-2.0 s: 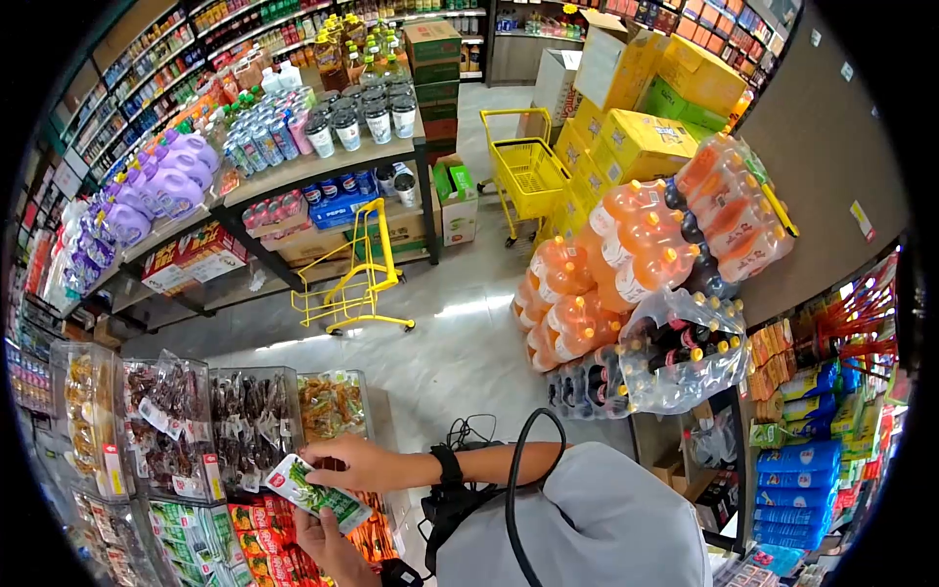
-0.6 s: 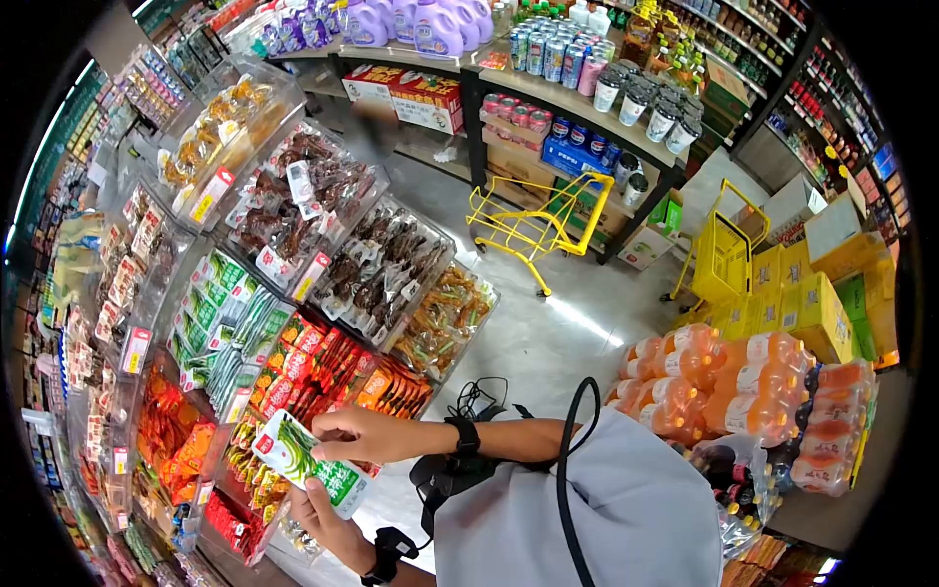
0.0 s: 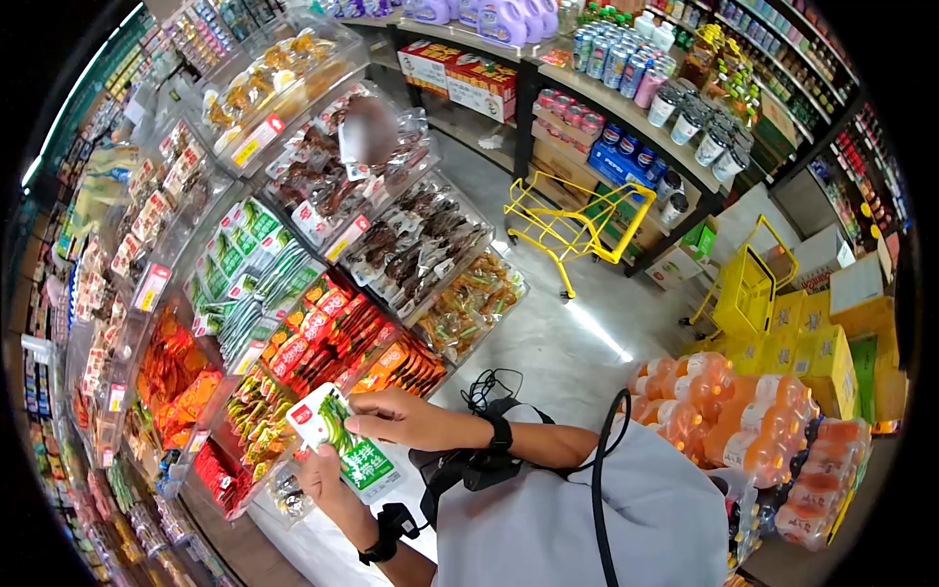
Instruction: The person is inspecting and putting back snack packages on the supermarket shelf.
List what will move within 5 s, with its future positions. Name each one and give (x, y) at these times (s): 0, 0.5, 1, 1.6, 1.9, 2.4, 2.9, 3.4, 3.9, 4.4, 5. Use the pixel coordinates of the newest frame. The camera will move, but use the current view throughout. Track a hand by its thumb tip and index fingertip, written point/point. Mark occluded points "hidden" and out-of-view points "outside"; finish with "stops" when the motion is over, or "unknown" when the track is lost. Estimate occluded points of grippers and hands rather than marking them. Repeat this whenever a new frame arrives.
green and white kelp snack packet: (343, 443) (344, 449) (346, 457) (346, 452) (345, 442) (337, 418) (401, 364) (361, 380) (373, 399) (363, 403) (372, 422)
left hand: (316, 444)/(339, 455) (319, 447)/(345, 461) (305, 459)/(340, 468) (310, 455)/(345, 467) (316, 449)/(345, 455) (314, 429)/(316, 423) (381, 371)/(384, 366) (354, 393)/(351, 375) (354, 409)/(359, 392) (361, 436)/(369, 421) (350, 457)/(367, 426)
right hand: (349, 421)/(366, 427) (355, 435)/(379, 437) (360, 448)/(373, 446) (354, 434)/(373, 442) (360, 427)/(374, 428) (375, 450)/(360, 397) (414, 385)/(414, 372) (383, 373)/(389, 383) (388, 381)/(395, 385) (387, 391)/(382, 400) (386, 397)/(401, 414)

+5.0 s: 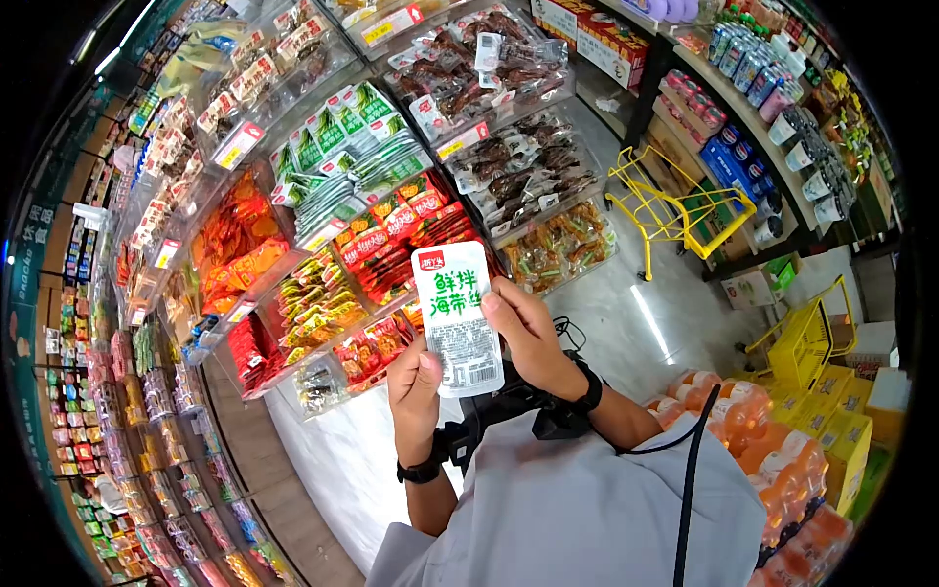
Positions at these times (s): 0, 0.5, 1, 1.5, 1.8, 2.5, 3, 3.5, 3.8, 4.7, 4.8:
green and white kelp snack packet: (458, 318) (460, 315) (457, 312) (463, 315) (469, 314) (464, 319) (443, 327) (414, 327) (385, 312) (370, 325) (360, 329)
left hand: (423, 350)/(447, 324) (421, 346)/(447, 314) (416, 338)/(448, 314) (430, 340)/(458, 324) (444, 339)/(465, 332) (430, 325)/(451, 326) (409, 332)/(427, 348) (387, 337)/(400, 348) (363, 349)/(382, 356) (318, 367)/(349, 353) (304, 370)/(338, 353)
right hand: (486, 293)/(491, 319) (488, 288)/(477, 306) (486, 283)/(486, 309) (488, 284)/(488, 310) (493, 282)/(490, 308) (484, 285)/(478, 308) (458, 296)/(463, 319) (420, 325)/(419, 326) (387, 307)/(384, 300) (373, 327)/(362, 319) (374, 312)/(363, 305)

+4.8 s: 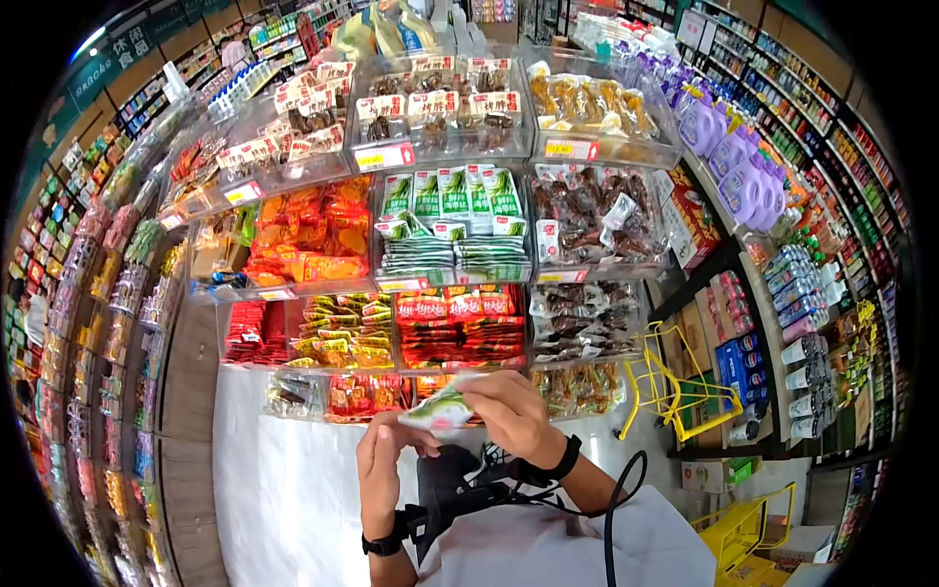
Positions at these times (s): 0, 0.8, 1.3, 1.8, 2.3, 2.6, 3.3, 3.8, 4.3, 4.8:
green and white kelp snack packet: (445, 406) (476, 250) (475, 255) (479, 254) hidden hidden hidden hidden hidden hidden
left hand: (384, 420)/(417, 418) (351, 422)/(375, 423) (356, 411)/(379, 414) (361, 407)/(383, 411) (349, 413)/(372, 417) (368, 410)/(390, 415) (396, 413)/(417, 416) (390, 418)/(411, 421) (392, 420)/(413, 424) (408, 411)/(427, 416)
right hand: (473, 403)/(472, 395) (494, 235)/(482, 232) (491, 246)/(489, 245) (498, 244)/(498, 245) (517, 193)/(520, 194) (563, 233)/(563, 229) (523, 413)/(533, 423) (525, 406)/(534, 412) (527, 400)/(536, 404) (531, 407)/(540, 411)

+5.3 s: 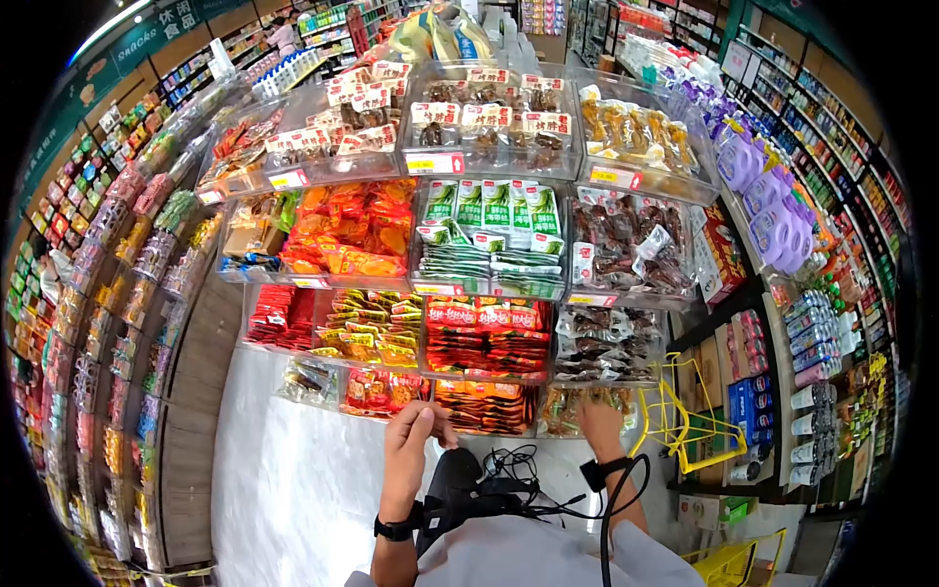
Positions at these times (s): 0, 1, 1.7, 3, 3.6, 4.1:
red hot pot snack packet: hidden (514, 345) (515, 346) (490, 340) (436, 379) (503, 348)
left hand: (428, 406)/(446, 413) (375, 388)/(397, 395) (357, 377)/(378, 387) (372, 376)/(391, 383) (419, 391)/(430, 387) (355, 381)/(367, 380)
right hand: (577, 400)/(587, 408) (515, 353)/(509, 335) (524, 355)/(511, 331) (505, 331)/(512, 327) (450, 382)/(454, 358) (512, 346)/(514, 331)

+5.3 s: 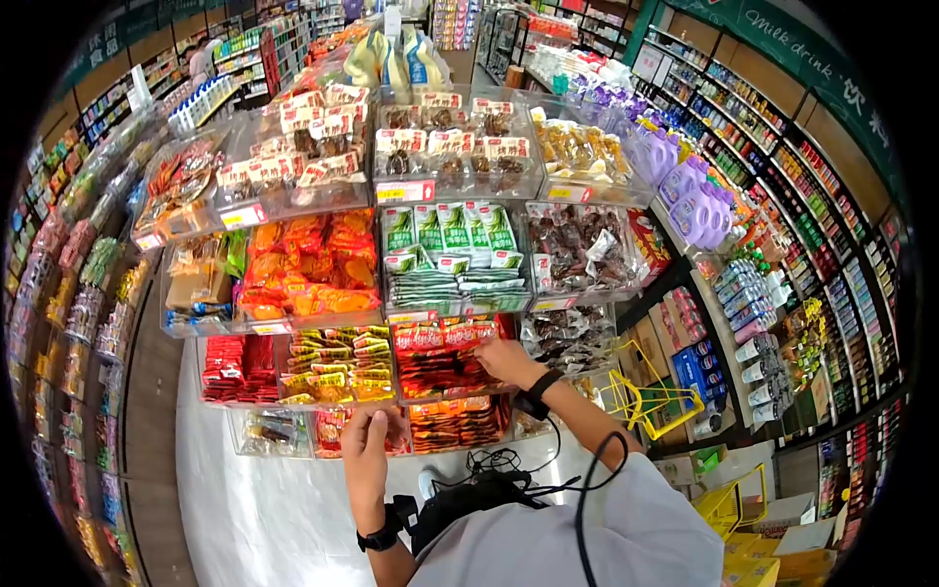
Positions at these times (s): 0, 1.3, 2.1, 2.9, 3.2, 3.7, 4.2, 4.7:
clear meat snack packet with cream label: (503, 160) (499, 278) (526, 386) (533, 390) (533, 389) (536, 386) (533, 384) (528, 381)
left hand: (381, 408)/(396, 414) (469, 380)/(483, 371) (571, 425)/(530, 380) (579, 446)/(531, 396) (579, 444)/(530, 393) (579, 436)/(535, 391) (567, 428)/(531, 386) (562, 412)/(536, 381)
right hand: (483, 357)/(483, 354) (558, 249)/(557, 246) (547, 354)/(545, 354) (558, 349)/(534, 349) (555, 349)/(525, 347) (557, 349)/(527, 344) (555, 350)/(528, 347) (554, 340)/(522, 338)

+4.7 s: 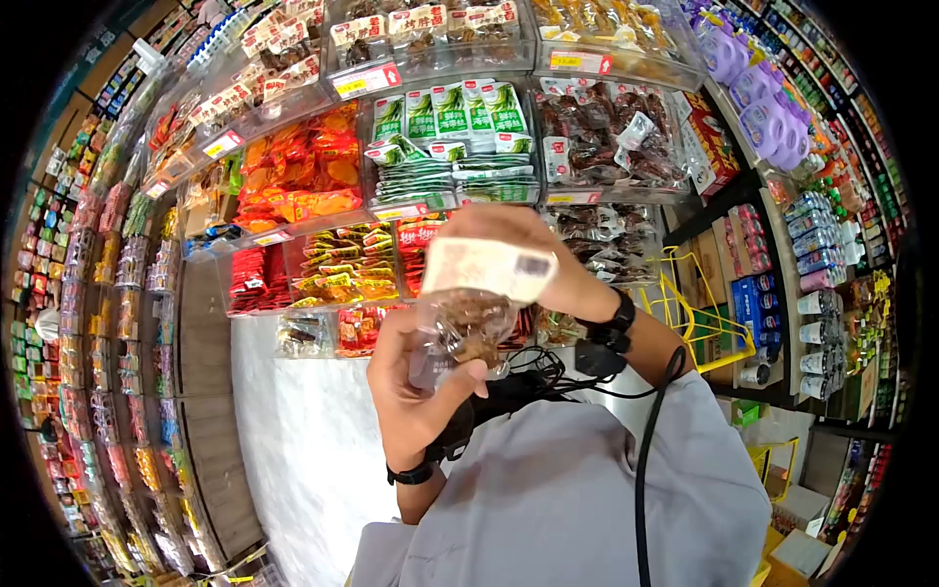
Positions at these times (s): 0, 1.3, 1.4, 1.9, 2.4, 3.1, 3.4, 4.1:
clear meat snack packet with cream label: (478, 301) (450, 308) (451, 308) (459, 307) (464, 295) (441, 279) (439, 200) (470, 1)
left hand: (485, 357)/(446, 310) (436, 361)/(434, 356) (435, 363)/(433, 358) (440, 396)/(440, 331) (420, 334)/(428, 294) (406, 321)/(417, 297) (404, 286)/(417, 271) (356, 342)/(366, 339)
right hand: (471, 254)/(437, 247) (444, 265)/(427, 267) (444, 267)/(424, 270) (452, 273)/(440, 281) (461, 274)/(445, 253) (459, 266)/(448, 231) (452, 239)/(447, 153) (484, 3)/outside

